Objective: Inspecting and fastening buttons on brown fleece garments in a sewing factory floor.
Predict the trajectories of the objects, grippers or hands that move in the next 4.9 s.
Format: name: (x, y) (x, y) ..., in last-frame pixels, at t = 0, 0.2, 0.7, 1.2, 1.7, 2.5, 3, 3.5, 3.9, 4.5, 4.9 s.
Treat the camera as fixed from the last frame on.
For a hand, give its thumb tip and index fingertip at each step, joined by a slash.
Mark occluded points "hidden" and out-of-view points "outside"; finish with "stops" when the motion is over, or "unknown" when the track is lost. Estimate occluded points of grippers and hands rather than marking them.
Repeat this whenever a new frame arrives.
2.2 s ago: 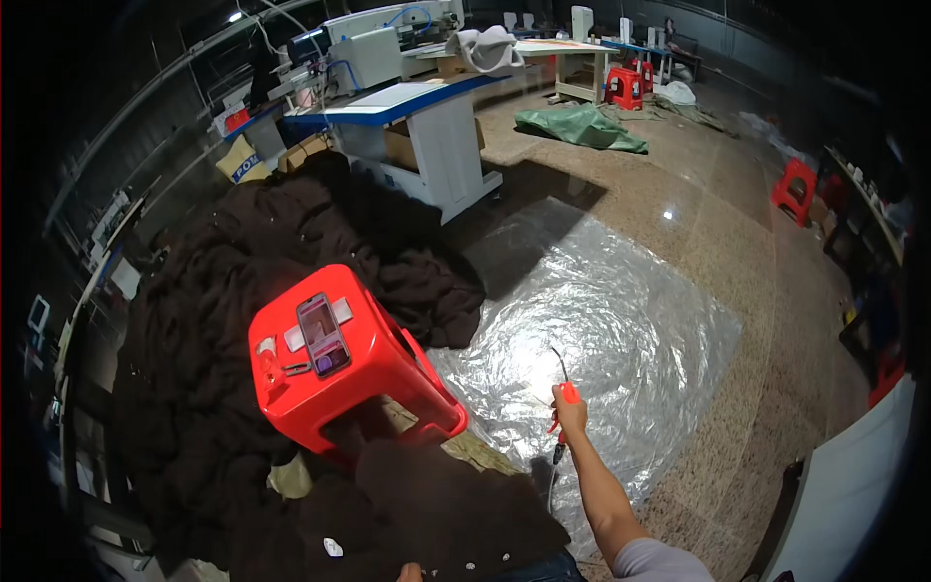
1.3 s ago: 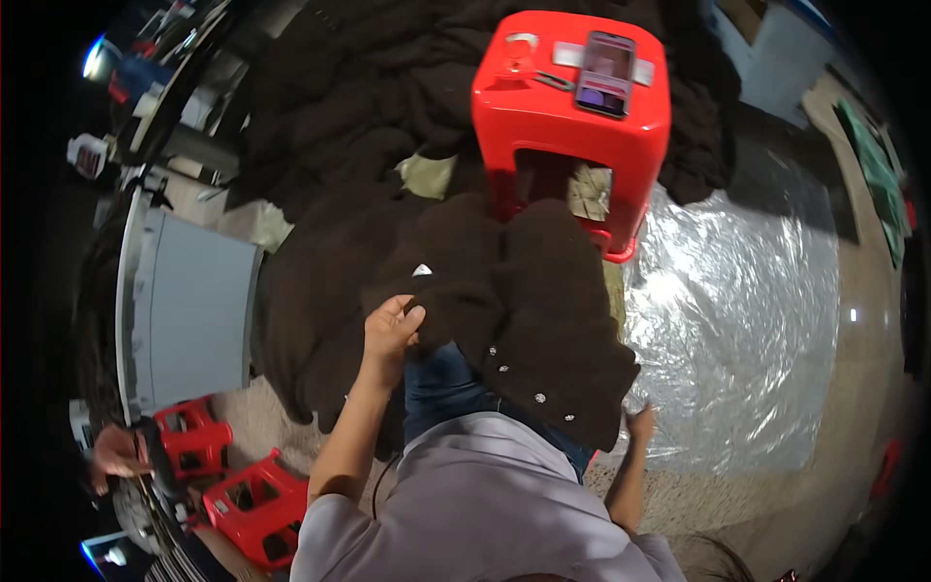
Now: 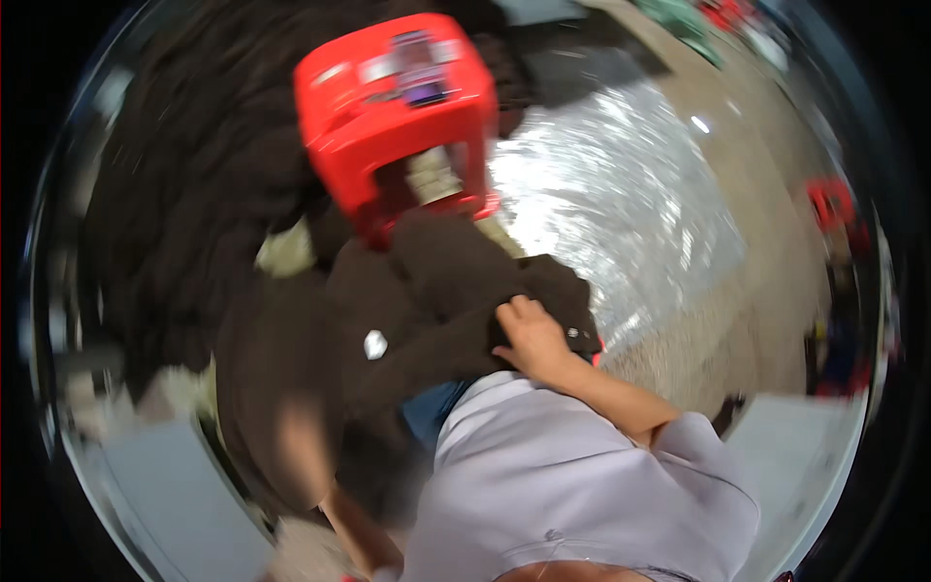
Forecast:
brown fleece garment with buttons: (436, 306) (470, 321) (499, 309) (450, 296) (435, 302) (432, 295) (367, 333) (381, 317) (370, 314) (390, 298) (392, 293)
left hand: (309, 413)/(300, 409) (318, 418)/(310, 408) (343, 406)/(339, 397) (343, 383)/(334, 373) (319, 392)/(314, 384) (291, 414)/(289, 408) (397, 351)/(388, 339) (394, 336)/(387, 333) (358, 342)/(361, 345) (400, 350)/(395, 339) (406, 351)/(401, 342)
right hand: (501, 351)/(505, 320) (495, 348)/(511, 324) (581, 286)/(578, 289) (502, 343)/(513, 303) (524, 332)/(539, 296) (608, 266)/(607, 253) (414, 398)/(402, 393) (431, 384)/(428, 374) (426, 376)/(405, 372) (428, 345)/(411, 340) (427, 354)/(431, 343)

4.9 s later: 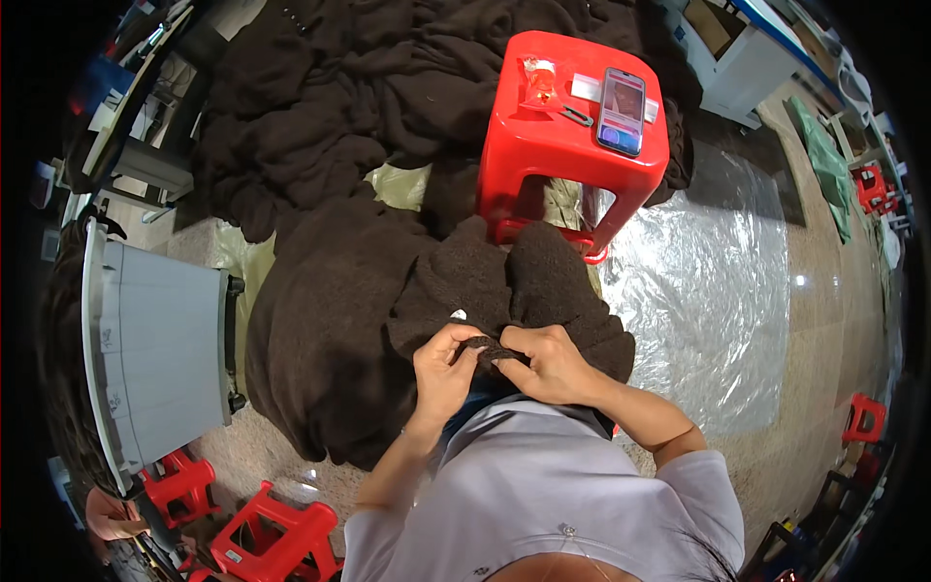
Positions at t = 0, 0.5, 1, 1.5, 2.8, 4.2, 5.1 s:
brown fleece garment with buttons: (506, 294) (508, 297) (505, 291) (501, 286) (433, 318) (519, 304) (520, 286)
left hand: (483, 347)/(486, 338) (478, 346)/(479, 344) (499, 352)/(501, 328) (480, 334)/(482, 334) (496, 326)/(497, 318) (429, 312)/(441, 312) (506, 328)/(506, 319)
right hand: (504, 363)/(513, 356) (508, 362)/(510, 355) (519, 343)/(512, 326) (493, 342)/(496, 332) (497, 321)/(508, 323) (587, 325)/(593, 309) (533, 347)/(522, 330)

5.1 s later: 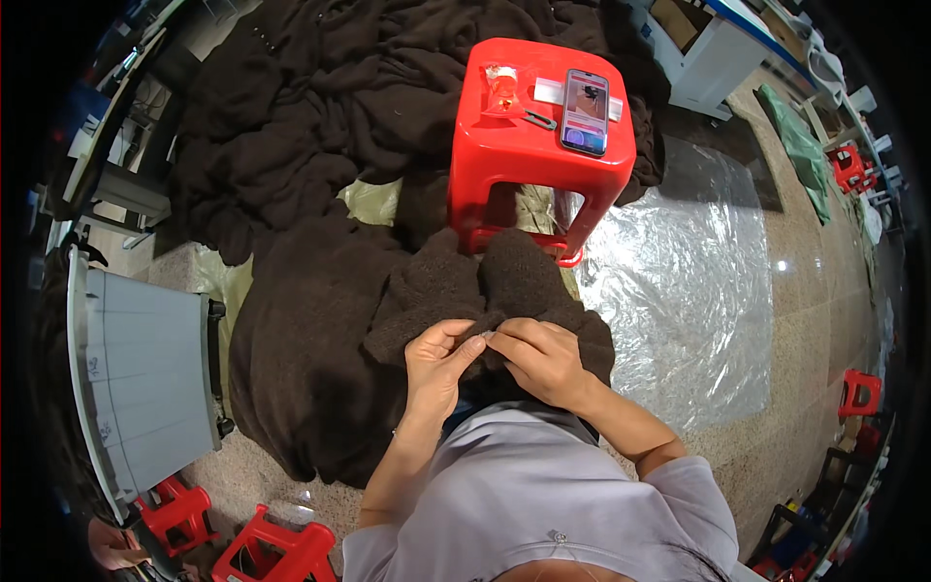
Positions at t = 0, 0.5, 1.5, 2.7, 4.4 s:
left hand: (480, 337)/(478, 327) (467, 351)/(471, 342) (456, 351)/(455, 342) (469, 340)/(475, 336) (456, 339)/(458, 323)
right hand: (508, 354)/(494, 337) (492, 363)/(498, 352) (465, 332)/(471, 331) (498, 360)/(493, 349) (467, 351)/(472, 345)

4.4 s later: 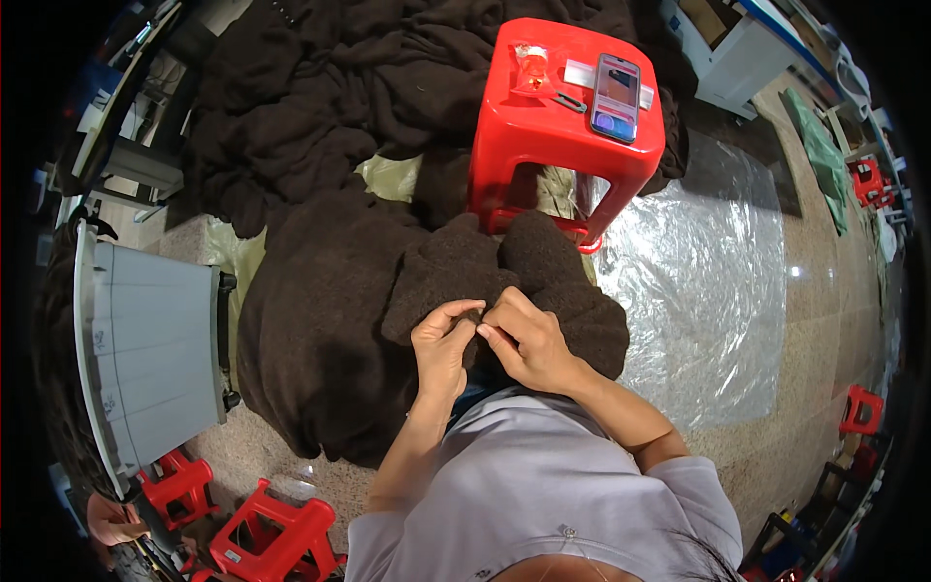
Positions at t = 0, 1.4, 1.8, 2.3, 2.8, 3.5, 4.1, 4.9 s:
brown fleece garment with buttons: (502, 276) (503, 279) (505, 280) (506, 271) (683, 355) (738, 297) (704, 162) (704, 162)
brown fleece garment with buttons: (316, 323) (316, 323) (316, 323) (316, 323) (316, 323) (316, 323) (316, 323) (311, 356)
left hand: (474, 320)/(477, 304) (491, 342)/(490, 336) (487, 333)/(490, 319) (418, 316)/(417, 297) (510, 366)/(506, 352) (453, 333)/(454, 333) (427, 339)/(428, 337) (301, 388)/(285, 376)
right hand: (486, 333)/(491, 327) (524, 351)/(508, 331) (511, 338)/(517, 325) (521, 345)/(510, 277) (841, 451)/(832, 451) (849, 249)/(855, 239) (667, 287)/(666, 275) (571, 296)/(566, 280)

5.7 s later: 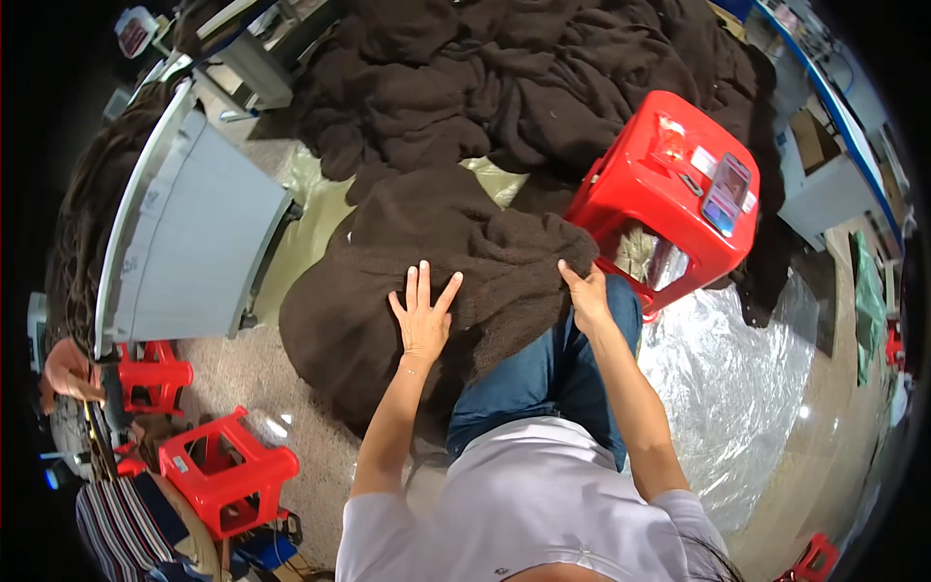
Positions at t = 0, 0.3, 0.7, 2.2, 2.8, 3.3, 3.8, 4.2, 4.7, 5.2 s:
brown fleece garment with buttons: (451, 269) (501, 280) (610, 293) (551, 324) (649, 295) (638, 294) (632, 292) (681, 289) (659, 290) (668, 283)
left hand: (440, 316)/(458, 277) (463, 314)/(477, 294) (492, 308)/(492, 308) (425, 325)/(419, 326) (552, 373)/(560, 355) (538, 357)/(543, 349) (543, 335)/(547, 326) (560, 343)/(567, 343) (552, 365)/(557, 357) (553, 362)/(565, 347)
right hand: (559, 261)/(563, 249) (551, 259)/(566, 251) (499, 340)/(511, 300) (754, 402)/(752, 399) (572, 396)/(565, 376) (568, 385)/(568, 362) (568, 382)/(565, 359) (572, 382)/(583, 368) (568, 383)/(573, 360) (569, 372)/(578, 366)

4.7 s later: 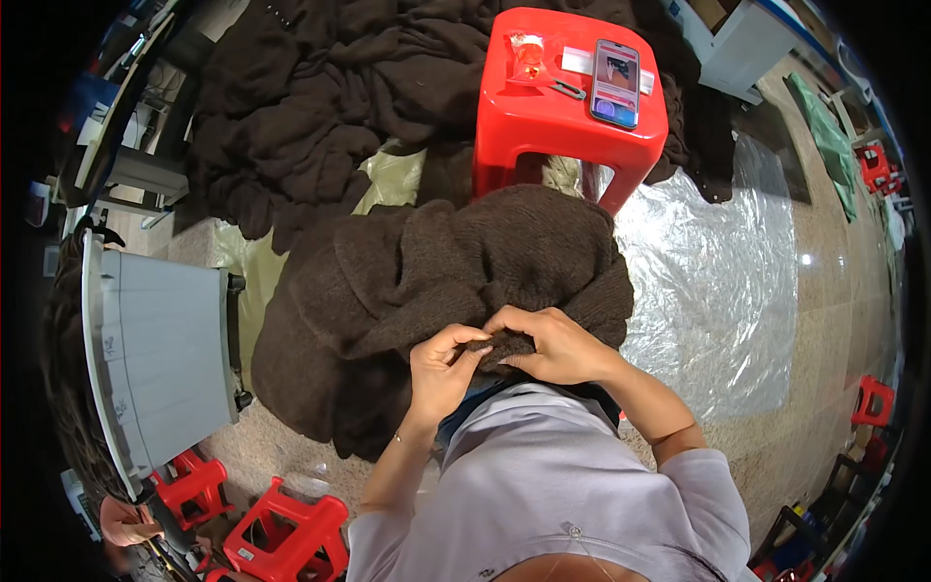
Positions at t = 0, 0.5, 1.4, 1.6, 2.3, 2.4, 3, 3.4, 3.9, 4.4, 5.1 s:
brown fleece garment with buttons: (473, 269) (475, 266) (473, 268) (472, 267) (469, 269) (471, 269) (484, 275) (485, 269) (492, 275) (487, 264) (486, 265)
left hand: (485, 343)/(486, 333) (484, 340)/(487, 322) (479, 334)/(483, 323) (483, 322)/(482, 312) (477, 319)/(478, 311) (474, 319)/(473, 307) (436, 308)/(444, 302) (478, 307)/(483, 303) (452, 302)/(465, 301) (500, 310)/(505, 311) (505, 343)/(503, 332)
right hand: (507, 356)/(501, 332) (504, 345)/(509, 337) (493, 309)/(495, 310) (495, 302)/(499, 308) (485, 324)/(487, 317) (484, 328)/(484, 321) (600, 297)/(596, 279) (548, 336)/(546, 307) (602, 297)/(603, 283) (527, 337)/(523, 323) (527, 347)/(524, 331)

